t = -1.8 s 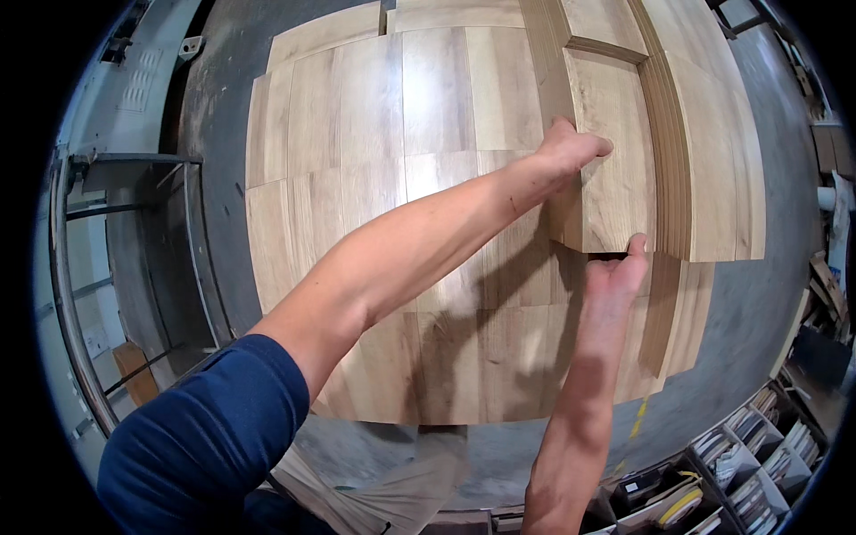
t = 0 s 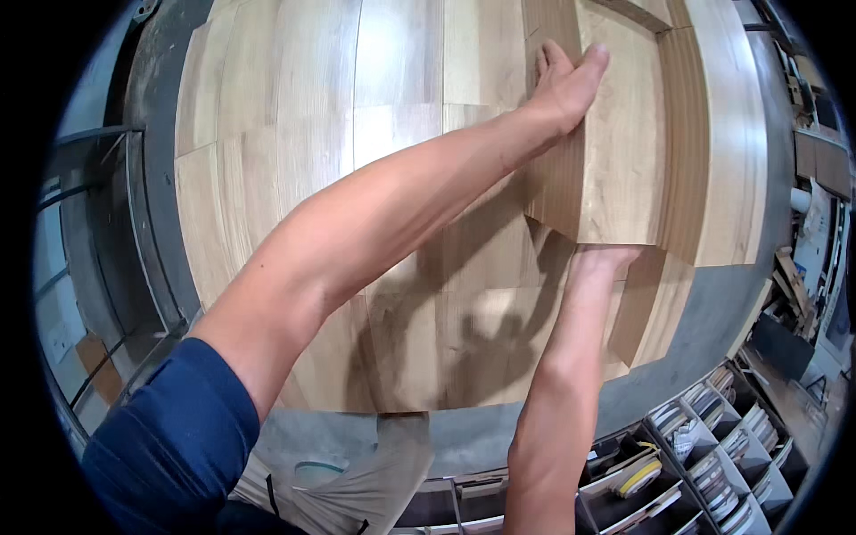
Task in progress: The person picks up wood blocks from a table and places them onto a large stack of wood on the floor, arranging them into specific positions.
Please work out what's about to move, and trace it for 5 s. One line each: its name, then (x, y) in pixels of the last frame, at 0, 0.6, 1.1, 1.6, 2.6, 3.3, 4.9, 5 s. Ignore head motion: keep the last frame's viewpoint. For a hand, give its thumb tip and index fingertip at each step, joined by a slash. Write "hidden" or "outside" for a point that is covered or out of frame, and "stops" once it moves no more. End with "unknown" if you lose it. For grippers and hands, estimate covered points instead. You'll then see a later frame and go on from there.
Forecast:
left hand: (597, 54)/(537, 49) (549, 90)/(521, 84) (505, 161)/(514, 169) (513, 177)/(525, 177) (480, 195)/(488, 182) (536, 198)/(537, 173) (518, 186)/(527, 169) (499, 174)/(503, 166)
right hand: (649, 224)/(632, 195) (630, 251)/(608, 219) (492, 406)/(472, 384) (399, 462)/(418, 453) (378, 442)/(401, 440) (377, 445)/(399, 443) (377, 443)/(397, 440) (376, 439)/(394, 438)

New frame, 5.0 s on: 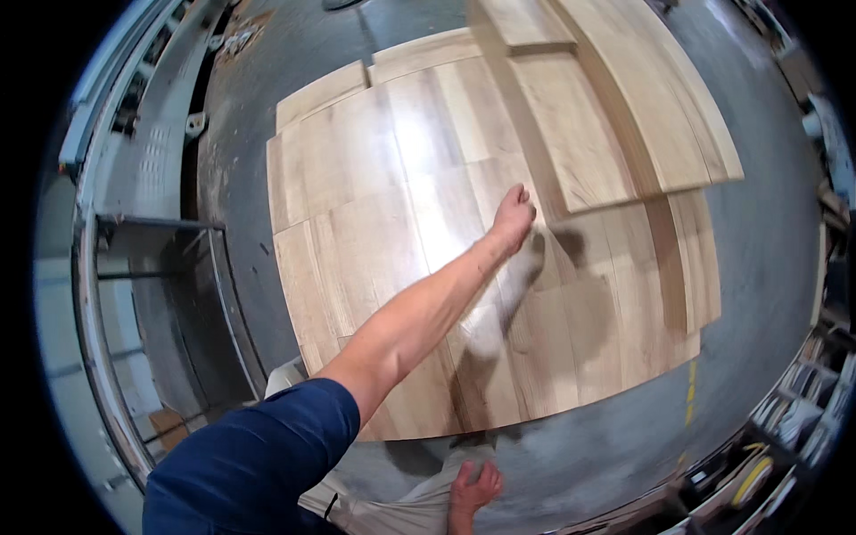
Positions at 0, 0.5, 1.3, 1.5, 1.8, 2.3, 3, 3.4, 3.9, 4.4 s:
left hand: (537, 212)/(537, 205) (285, 327)/(293, 327) (217, 424)/(223, 424) (194, 409)/(199, 408) (156, 378)/(161, 373) (104, 321)/(109, 317) (101, 287)/(105, 293) (103, 289)/(108, 295) (92, 293)/(93, 297) (107, 300)/(107, 305)
right hand: (468, 465)/(486, 465) (382, 466)/(394, 469) (390, 452)/(392, 458) (377, 451)/(380, 456) (309, 389)/(319, 395) (196, 259)/(200, 265) (97, 217)/(101, 211) (107, 226)/(112, 220) (106, 217)/(106, 214) (109, 224)/(113, 219)

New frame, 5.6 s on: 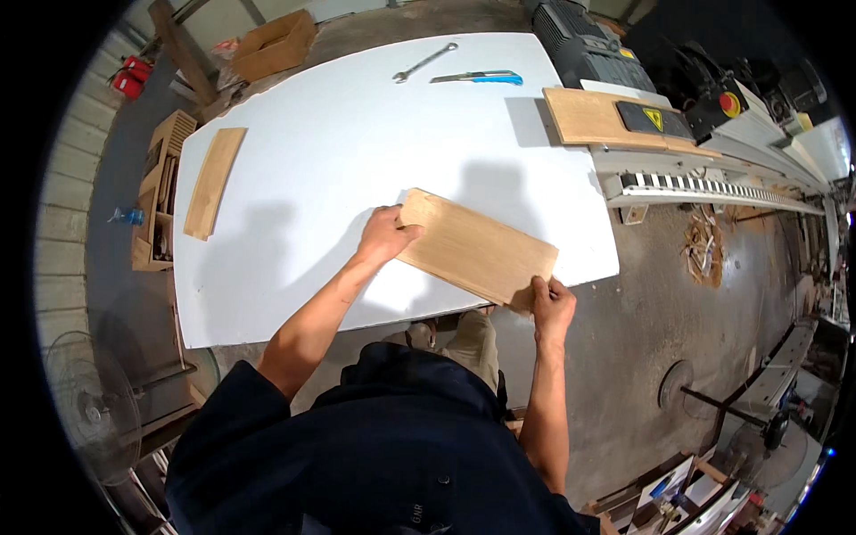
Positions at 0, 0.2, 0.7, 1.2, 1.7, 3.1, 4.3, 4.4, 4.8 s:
small bunch of wood boards: (476, 250) (481, 252) (478, 254) (562, 302) (673, 415) outside outside stops
left hand: (418, 229)/(407, 217) (420, 235)/(417, 224) (399, 239)/(401, 221) (488, 250)/(490, 227) (691, 370)/(691, 361) outside/(557, 532) outside stops
right hand: (538, 279)/(542, 277) (540, 290)/(551, 278) (540, 298)/(556, 286) (600, 344)/(610, 332) (651, 458)/(652, 454) outside outside stops

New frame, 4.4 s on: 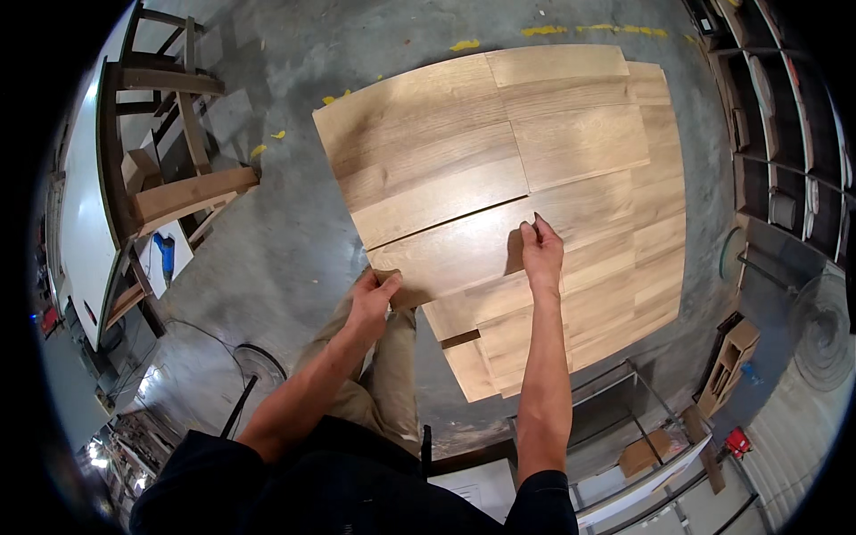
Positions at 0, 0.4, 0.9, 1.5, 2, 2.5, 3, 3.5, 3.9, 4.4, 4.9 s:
small bunch of wood boards: (452, 251) (454, 248) (460, 249) (455, 250) (454, 247) (468, 250) stops
single light wood board: (582, 146) (582, 146) (582, 146) (582, 146) (582, 146) (582, 146) (582, 146) (592, 153) (622, 165) (593, 150) (616, 211)
left hand: (393, 275)/(394, 264) (390, 269)/(393, 270) (391, 268)/(391, 269) (389, 265)/(392, 260) (379, 112)/(367, 82) (423, 101)/(407, 98) (424, 88)/(415, 59) (469, 162)/(478, 117) (565, 190)/(573, 169) (534, 119)/(530, 121) (421, 137)/(429, 119)
right hand: (527, 225)/(533, 216) (532, 225)/(543, 219) (550, 252)/(535, 247) (581, 208)/(577, 209) (515, 269)/(499, 258) (507, 269)/(494, 266) (584, 175)/(585, 194) (596, 179)/(595, 191) (634, 193)/(626, 198) (599, 181)/(602, 181) (614, 240)/(619, 240)

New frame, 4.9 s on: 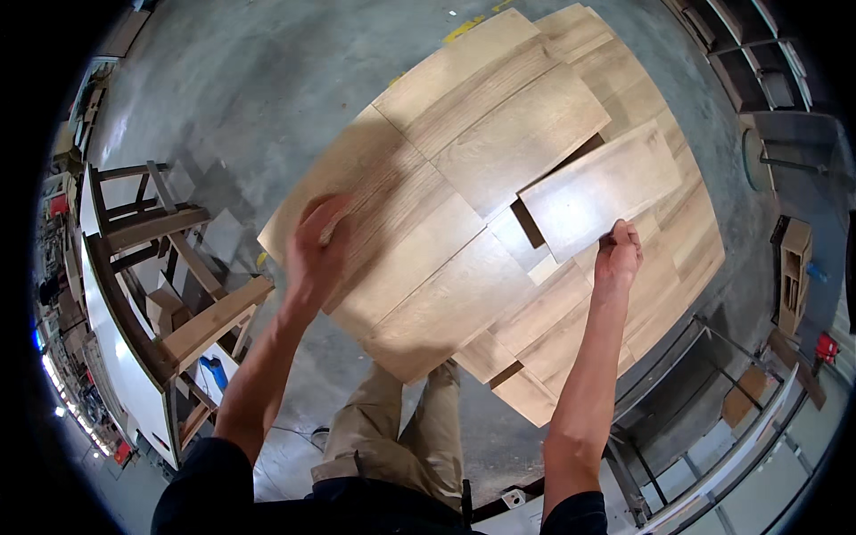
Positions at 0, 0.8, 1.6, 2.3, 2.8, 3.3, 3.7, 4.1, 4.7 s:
single light wood board: (599, 190) (559, 201) (555, 197) (553, 195) (562, 200) stops
left hand: (349, 222)/(349, 199) (349, 321)/(353, 310) (372, 333)/(376, 320) (379, 338)/(385, 329) (379, 338)/(385, 333) (388, 332)/(397, 328) (398, 327)/(402, 319) (388, 318)/(391, 310) (382, 326)/(390, 319)
right hand: (616, 218)/(622, 216) (575, 221)/(582, 219) (577, 213)/(596, 210) (596, 159)/(613, 152) (530, 234)/(531, 222) (512, 243)/(514, 232) (520, 243)/(522, 235) (479, 228)/(514, 193) (477, 232)/(505, 195)

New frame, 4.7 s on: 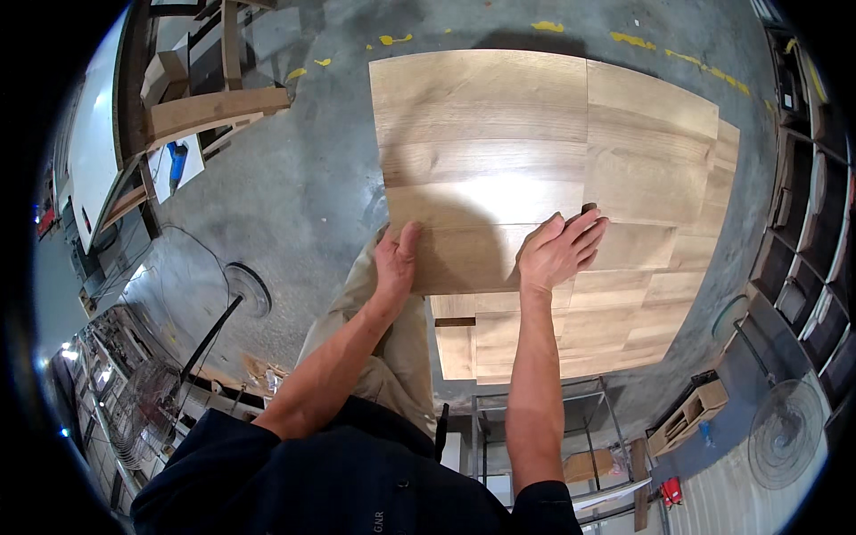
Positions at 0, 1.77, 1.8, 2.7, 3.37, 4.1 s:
small bunch of wood boards: (481, 258) (491, 217) (491, 217) (495, 254) (495, 255) (500, 262)
left hand: (413, 227)/(417, 222) (319, 315)/(315, 316) (316, 309)/(313, 311) (444, 60)/(432, 68) (476, 52)/(460, 62) (501, 22)/(488, 59)
right hand: (559, 218)/(600, 213) (468, 395)/(463, 384) (469, 393)/(465, 380) (481, 296)/(464, 255) (493, 304)/(474, 259) (478, 315)/(469, 286)

